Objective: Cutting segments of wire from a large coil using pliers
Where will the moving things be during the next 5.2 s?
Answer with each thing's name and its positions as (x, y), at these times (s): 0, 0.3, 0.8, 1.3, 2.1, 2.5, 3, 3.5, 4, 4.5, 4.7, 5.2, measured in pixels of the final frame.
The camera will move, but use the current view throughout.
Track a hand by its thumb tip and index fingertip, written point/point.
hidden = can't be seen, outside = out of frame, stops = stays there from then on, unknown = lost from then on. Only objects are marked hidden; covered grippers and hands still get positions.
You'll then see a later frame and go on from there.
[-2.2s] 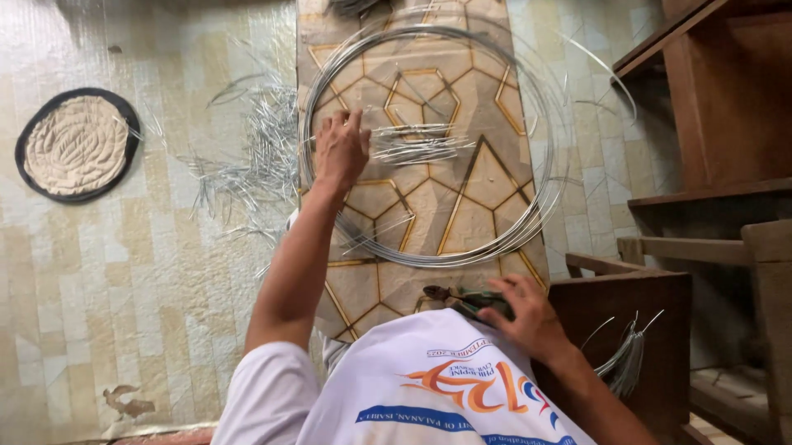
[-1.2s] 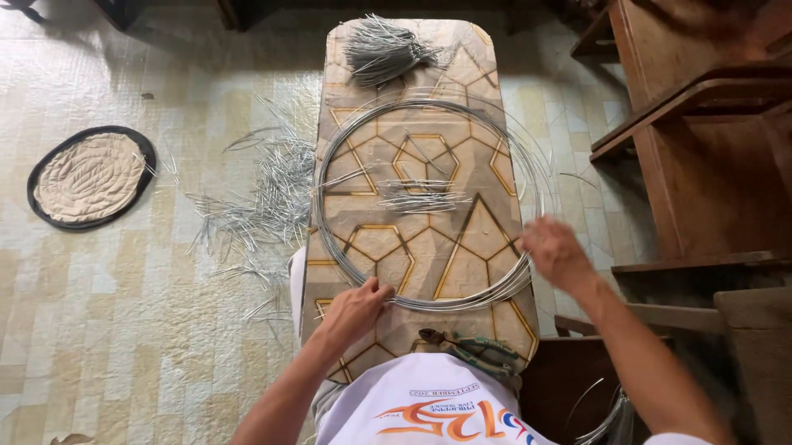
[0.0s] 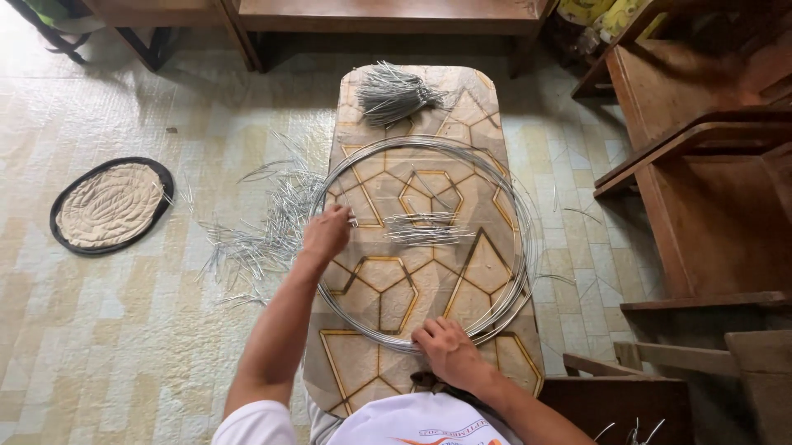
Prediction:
left hand: (343, 217)/(352, 218) (379, 238)/(381, 235) (393, 222)/(401, 222) (414, 238)/(418, 234) (404, 335)/(407, 331) (388, 340)/(386, 345) (385, 349)/(390, 349) (353, 319)/(358, 319) (352, 320)/(350, 316) (335, 309)/(338, 308) (358, 321)/(366, 318) (338, 262)/(353, 253)
right hand: (420, 343)/(418, 343) (422, 343)/(419, 341) (417, 341)/(420, 341) (420, 342)/(420, 341) (412, 349)/(414, 338) (430, 357)/(435, 338) (461, 351)/(473, 338) (428, 349)/(449, 341) (422, 350)/(444, 347) (401, 345)/(423, 338) (399, 346)/(406, 343) (433, 319)/(432, 316)

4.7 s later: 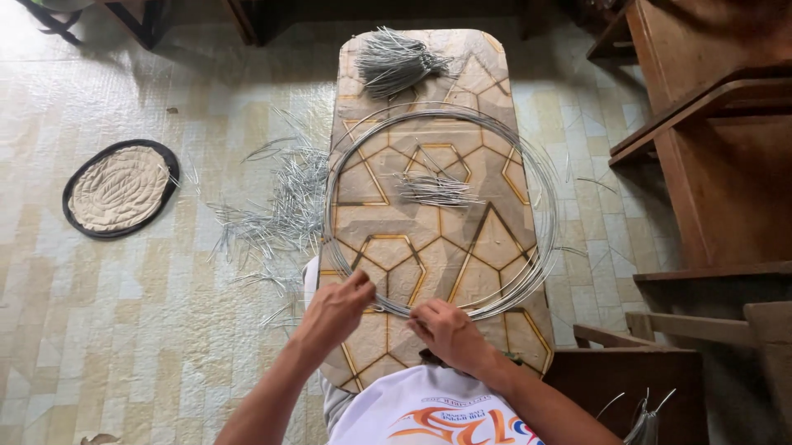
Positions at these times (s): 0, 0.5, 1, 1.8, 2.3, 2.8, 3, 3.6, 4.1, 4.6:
large coil of silver wire: (441, 214) (430, 218) (423, 214) (422, 214) (426, 209) (430, 209) (428, 210) (417, 212) (426, 208) (434, 206)
short straight wire piece: hidden (350, 265) (392, 270) (398, 277) (401, 277) (401, 278) (399, 280) (400, 291) (401, 289) (392, 287)
left hand: (363, 301)/(371, 298) (340, 244)/(354, 234) (378, 258)/(384, 242) (384, 267)/(396, 259) (386, 262)/(394, 260) (396, 277)/(413, 275) (430, 308)/(429, 295) stops
right hand: (405, 325)/(412, 322) (439, 298)/(438, 295) (431, 304)/(434, 302) (434, 312)/(441, 309) (434, 312)/(431, 307) (437, 306)/(435, 307) (433, 304)/(430, 306) (430, 311)/(427, 304) (447, 310)/(442, 293) (448, 302)/(445, 303)

